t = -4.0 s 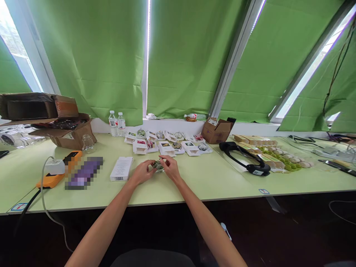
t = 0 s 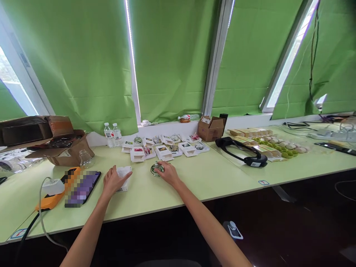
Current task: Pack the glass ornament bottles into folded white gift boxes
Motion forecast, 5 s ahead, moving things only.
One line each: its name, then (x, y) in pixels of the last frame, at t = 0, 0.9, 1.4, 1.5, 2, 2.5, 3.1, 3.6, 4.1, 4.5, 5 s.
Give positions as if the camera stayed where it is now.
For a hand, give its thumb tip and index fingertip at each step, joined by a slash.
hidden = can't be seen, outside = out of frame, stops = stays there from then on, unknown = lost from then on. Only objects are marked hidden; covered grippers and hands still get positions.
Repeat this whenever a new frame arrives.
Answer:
white gift box with green picture: (123, 177) (130, 170) (134, 172) (134, 170) (137, 170) (142, 167) (145, 169) (146, 169) (144, 171) stops
coiled green and white cable: (156, 170) (156, 170) (156, 170) (156, 169) (156, 169) (156, 170) (159, 165) (155, 166) (151, 171) (148, 173) (145, 177)
left hand: (129, 172)/(115, 167) (136, 170)/(122, 159) (135, 168)/(126, 158) (134, 168)/(126, 158) (135, 173)/(132, 161) (139, 176)/(142, 168) (139, 176)/(142, 167) (139, 176)/(144, 167) (139, 176)/(141, 165) (140, 176)/(141, 167) (140, 180)/(141, 169)
right hand: (156, 170)/(156, 164) (156, 169)/(156, 164) (157, 169)/(157, 163) (157, 169)/(157, 163) (156, 170)/(157, 164) (156, 170)/(156, 164) (158, 167)/(159, 161) (157, 169)/(157, 162) (152, 176)/(150, 168) (152, 177)/(149, 170) (150, 180)/(147, 173)

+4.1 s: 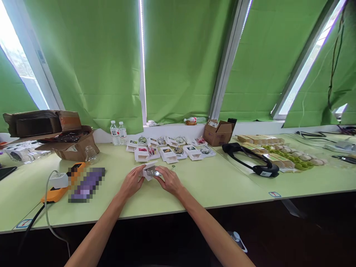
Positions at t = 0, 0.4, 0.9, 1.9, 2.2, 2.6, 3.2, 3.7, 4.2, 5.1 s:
white gift box with green picture: (149, 172) (148, 171) (147, 174) (148, 175) (147, 175) (148, 176) (148, 177) (148, 174) (146, 172) (140, 170)
coiled green and white cable: (156, 173) (152, 174) (149, 178) (148, 178) (148, 177) (148, 178) (150, 178) (152, 176) (153, 173) (158, 174)
left hand: (143, 177)/(146, 165) (144, 176)/(146, 168) (144, 180)/(146, 169) (145, 181)/(146, 170) (145, 181)/(146, 170) (144, 181)/(146, 170) (145, 181)/(147, 171) (145, 178)/(146, 169) (141, 176)/(142, 168) (129, 178)/(133, 167)
right hand: (156, 178)/(155, 170) (156, 179)/(154, 171) (155, 182)/(152, 174) (154, 182)/(151, 176) (154, 182)/(150, 176) (153, 184)/(150, 177) (153, 182)/(151, 177) (156, 177)/(154, 174) (156, 174)/(155, 172) (161, 169)/(160, 169)

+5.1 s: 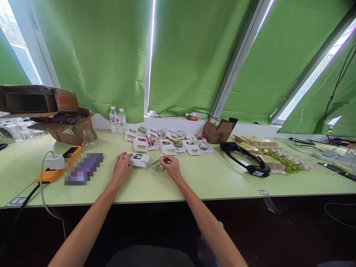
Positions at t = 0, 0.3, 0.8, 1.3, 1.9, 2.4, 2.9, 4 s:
left hand: (128, 165)/(132, 156) (131, 162)/(135, 156) (149, 169)/(150, 163) (152, 171)/(154, 165) (150, 170)/(153, 164) (149, 170)/(152, 163) (150, 170)/(154, 161) (150, 171)/(155, 162)
right hand: (161, 160)/(160, 160) (160, 159)/(160, 159) (162, 157)/(159, 164) (160, 159)/(158, 163) (172, 160)/(171, 155) (170, 160)/(169, 156) (165, 158)/(166, 154) (162, 161)/(160, 154)

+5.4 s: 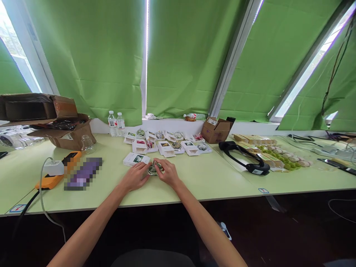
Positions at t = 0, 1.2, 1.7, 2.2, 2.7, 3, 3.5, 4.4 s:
white gift box with green picture: (137, 159) (137, 159) (137, 159) (137, 159) (140, 167) (143, 191) (147, 165) (147, 161)
coiled green and white cable: (154, 169) (153, 167) (161, 161) stops
right hand: (157, 167)/(153, 160) (156, 170)/(157, 162) (163, 163)/(164, 157) (167, 159)/(166, 157) (165, 160)/(164, 162) (165, 160)/(163, 162) (164, 162)/(162, 163) (156, 159)/(155, 151)

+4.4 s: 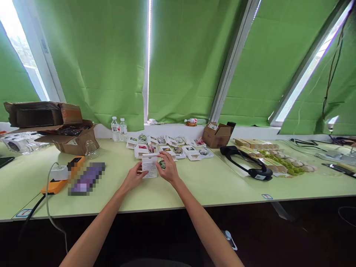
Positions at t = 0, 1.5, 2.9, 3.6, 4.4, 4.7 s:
left hand: (148, 171)/(148, 165) (144, 169)/(143, 158) (140, 164)/(142, 162) (141, 167)/(143, 159) (149, 172)/(147, 165) (147, 171)/(146, 165)
right hand: (158, 164)/(157, 157) (157, 166)/(156, 162) (160, 164)/(156, 165) (159, 167)/(157, 159) (160, 165)/(158, 158) (168, 161)/(167, 157)

